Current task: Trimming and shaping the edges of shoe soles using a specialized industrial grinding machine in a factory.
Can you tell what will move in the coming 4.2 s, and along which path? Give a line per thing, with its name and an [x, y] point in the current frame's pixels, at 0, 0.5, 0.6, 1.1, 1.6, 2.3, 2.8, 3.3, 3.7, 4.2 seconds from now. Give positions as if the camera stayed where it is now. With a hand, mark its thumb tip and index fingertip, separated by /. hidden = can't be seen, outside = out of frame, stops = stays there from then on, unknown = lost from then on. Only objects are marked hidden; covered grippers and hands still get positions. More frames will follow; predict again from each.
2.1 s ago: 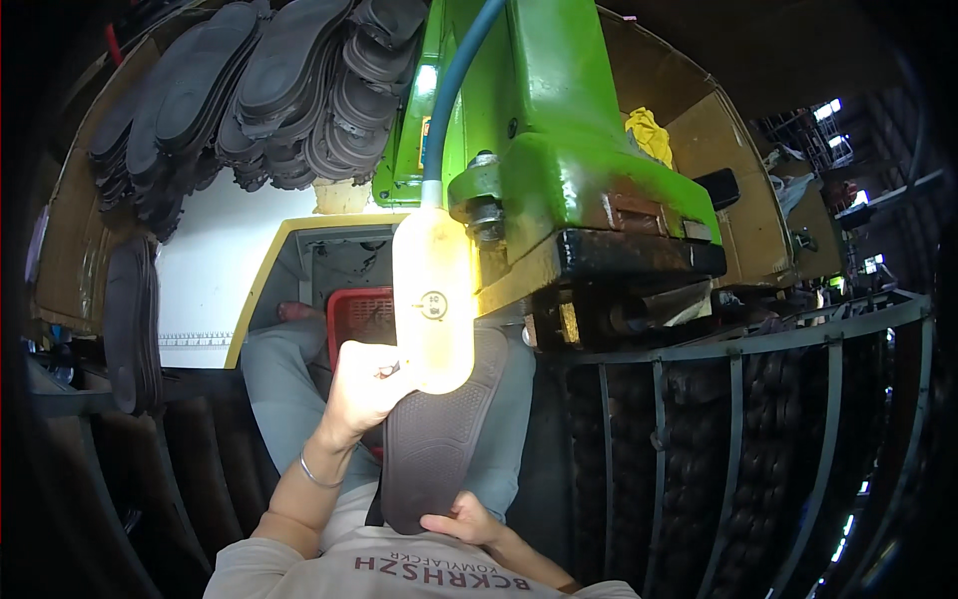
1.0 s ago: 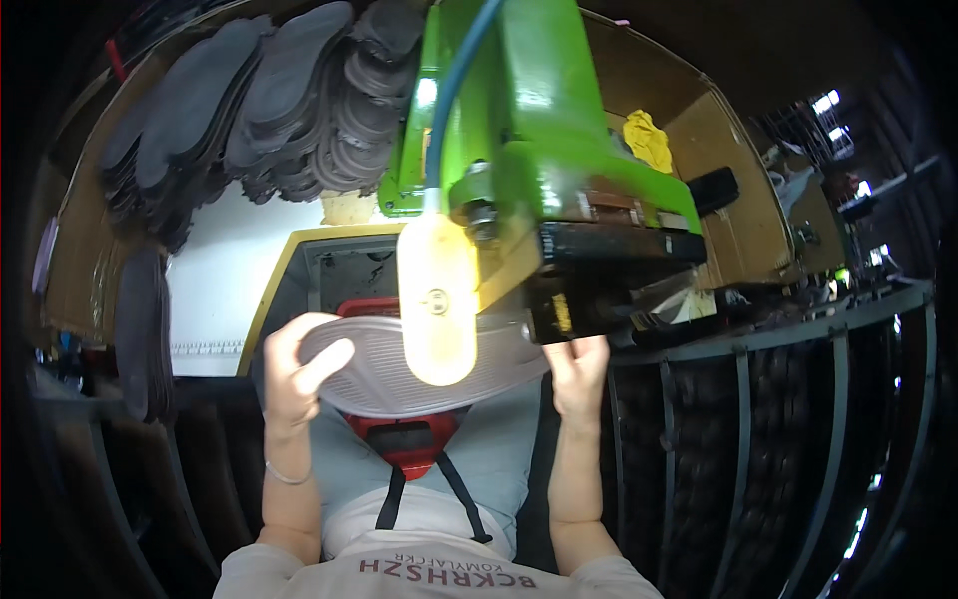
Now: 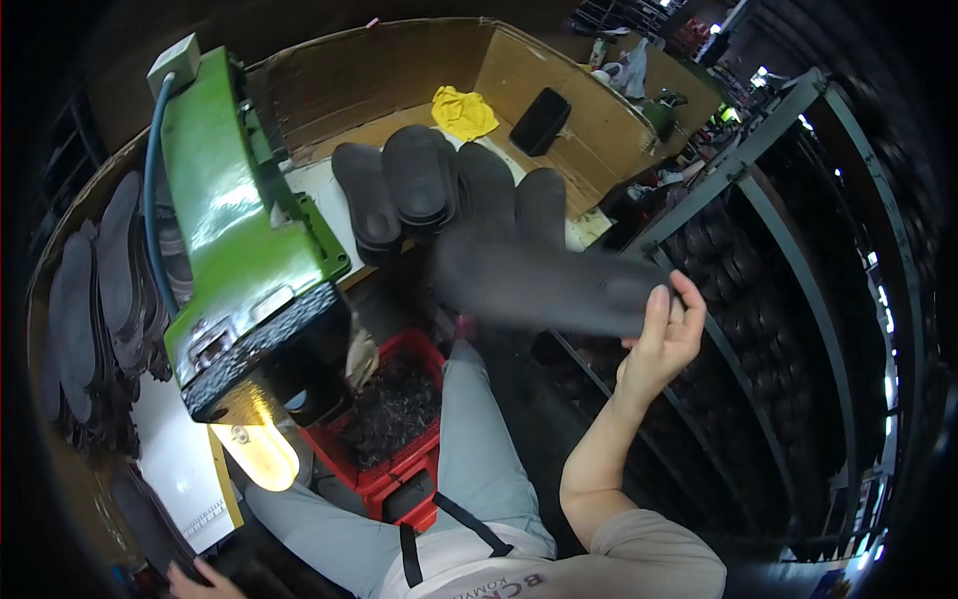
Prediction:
dark brown shoe sole: [551, 288] [530, 208] stops
dark brown shoe sole: [153, 524] [159, 537] [195, 532] [420, 449] [415, 460] [421, 403] [329, 467] [361, 485] [416, 461] [414, 426]
left hand: [201, 561]/[173, 559] [187, 573]/[166, 572] outside/[196, 584] [399, 446]/[383, 420] [381, 443]/[372, 436] [359, 441]/[347, 422] [269, 490]/[266, 476] [386, 496]/[367, 456] [375, 438]/[367, 419] [352, 445]/[339, 426]
right hand: [650, 291]/[664, 274] [536, 285]/[553, 267] [467, 349]/[463, 330] [467, 492]/[460, 456] [481, 511]/[463, 479] [501, 298]/[496, 281] [414, 382]/[410, 352] [362, 424]/[356, 377] [468, 521]/[455, 499] [513, 381]/[511, 364]

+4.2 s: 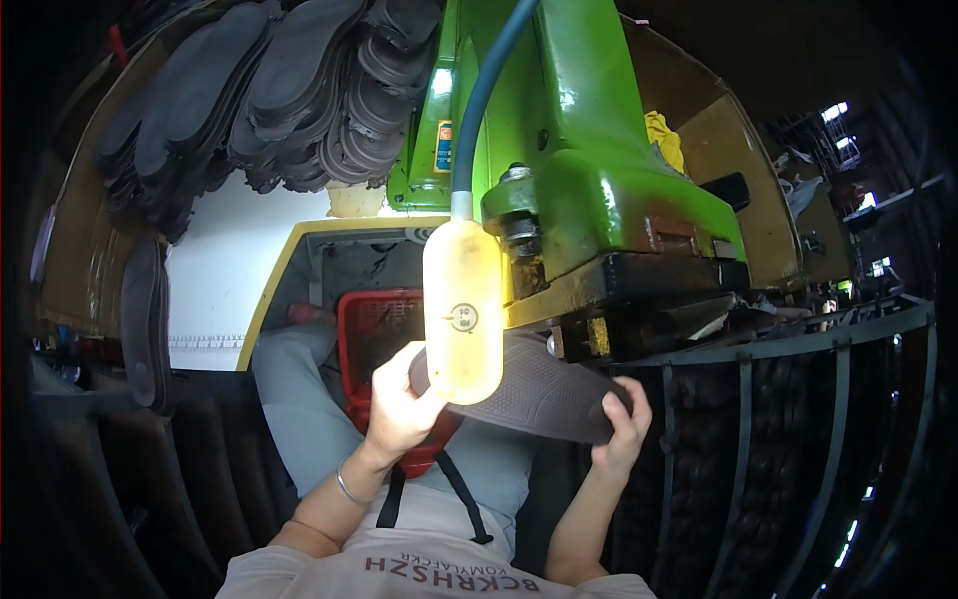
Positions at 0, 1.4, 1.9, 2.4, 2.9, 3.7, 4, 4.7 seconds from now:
dark brown shoe sole: [524, 389] [489, 376] [413, 386] [452, 413] [688, 304] [710, 258] hidden hidden
dark brown shoe sole: [142, 320] [142, 320] [142, 320] [142, 320] [142, 320] [399, 388] [506, 422] [503, 410]
left hand: [456, 373]/[452, 347] [421, 362]/[416, 346] [325, 381]/[318, 379] [450, 454]/[441, 443] [186, 352]/[164, 331] [353, 458]/[339, 397] [453, 464]/[469, 409] [493, 357]/[498, 340]
right hand: [609, 399]/[613, 383] [589, 361]/[599, 334] [479, 365]/[494, 351] [462, 369]/[476, 337] [753, 373]/[769, 369] [503, 388]/[499, 354] [621, 418]/[567, 401] [469, 479]/[472, 447]

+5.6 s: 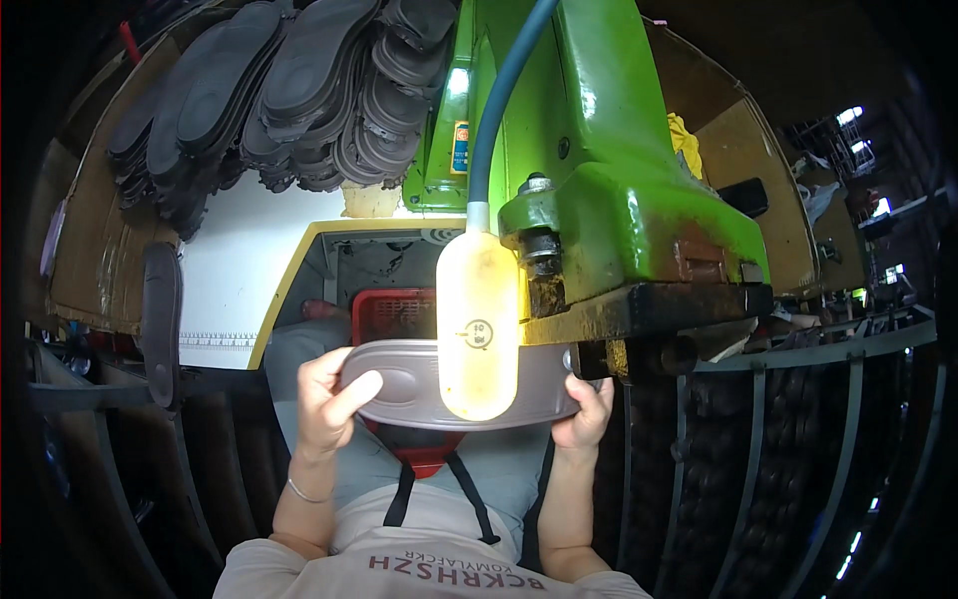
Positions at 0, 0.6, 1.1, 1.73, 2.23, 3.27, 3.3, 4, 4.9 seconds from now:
dark brown shoe sole: [454, 385] [456, 430] [491, 433] [542, 387] [428, 373] [481, 414] [486, 414] [475, 414] [720, 287]
dark brown shoe sole: [160, 322] [160, 322] [160, 322] [160, 322] [160, 322] [160, 322] [160, 322] [160, 322] [284, 348]
left hand: [375, 380]/[380, 356] [445, 423]/[457, 391] [453, 379]/[460, 367] [470, 372]/[472, 341] [338, 348]/[336, 321] [440, 443]/[438, 399] [457, 438]/[456, 388] [432, 382]/[425, 350] [247, 421]/[230, 369]
right hand: [570, 383]/[584, 345] [496, 364]/[507, 333] [508, 503]/[509, 488] [652, 353]/[656, 332] [553, 349]/[553, 326] [490, 404]/[534, 361] [483, 405]/[527, 364] [474, 382]/[510, 362] [604, 347]/[620, 330]

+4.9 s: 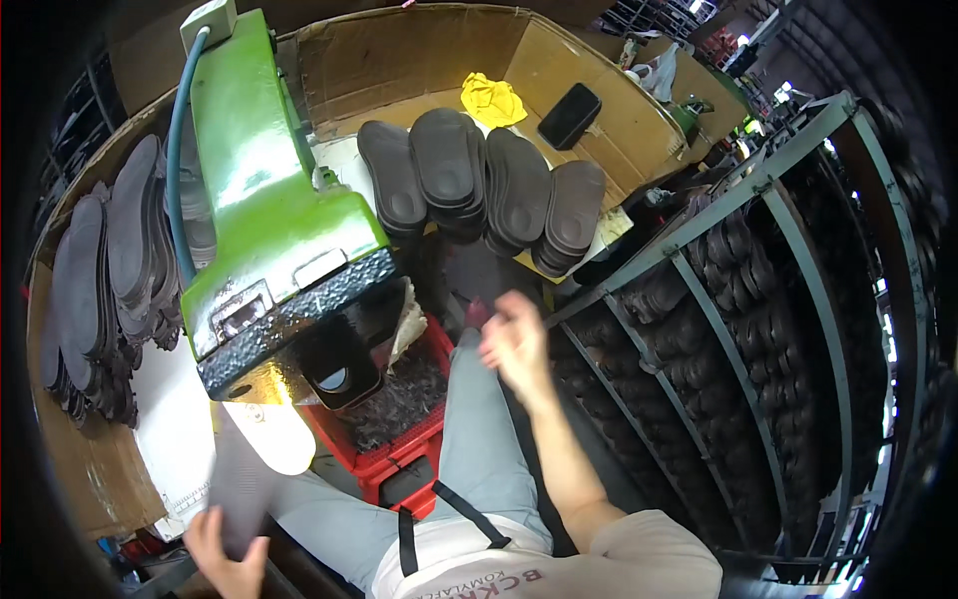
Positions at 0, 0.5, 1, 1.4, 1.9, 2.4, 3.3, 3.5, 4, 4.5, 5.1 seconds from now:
dark brown shoe sole: [242, 476] [428, 443] [422, 448] [444, 444] [424, 398] [341, 452] [454, 445] [457, 428] [377, 428] [363, 479] [466, 388]
left hand: [255, 550]/[215, 515] [397, 448]/[354, 407] [408, 393]/[405, 369] [405, 430]/[397, 413] [364, 429]/[358, 406] [280, 481]/[277, 459] [406, 424]/[401, 408] [391, 433]/[375, 409] [320, 454]/[303, 429] [346, 522]/[338, 515] [395, 491]/[388, 472]
right hand: [493, 326]/[503, 301] [511, 437]/[504, 401] [455, 509]/[441, 482] [527, 474]/[519, 434] [524, 307]/[524, 277] [438, 368]/[434, 336] [503, 499]/[492, 481] [547, 433]/[538, 421] [476, 332]/[462, 324] [383, 406]/[388, 363] [531, 305]/[541, 274]

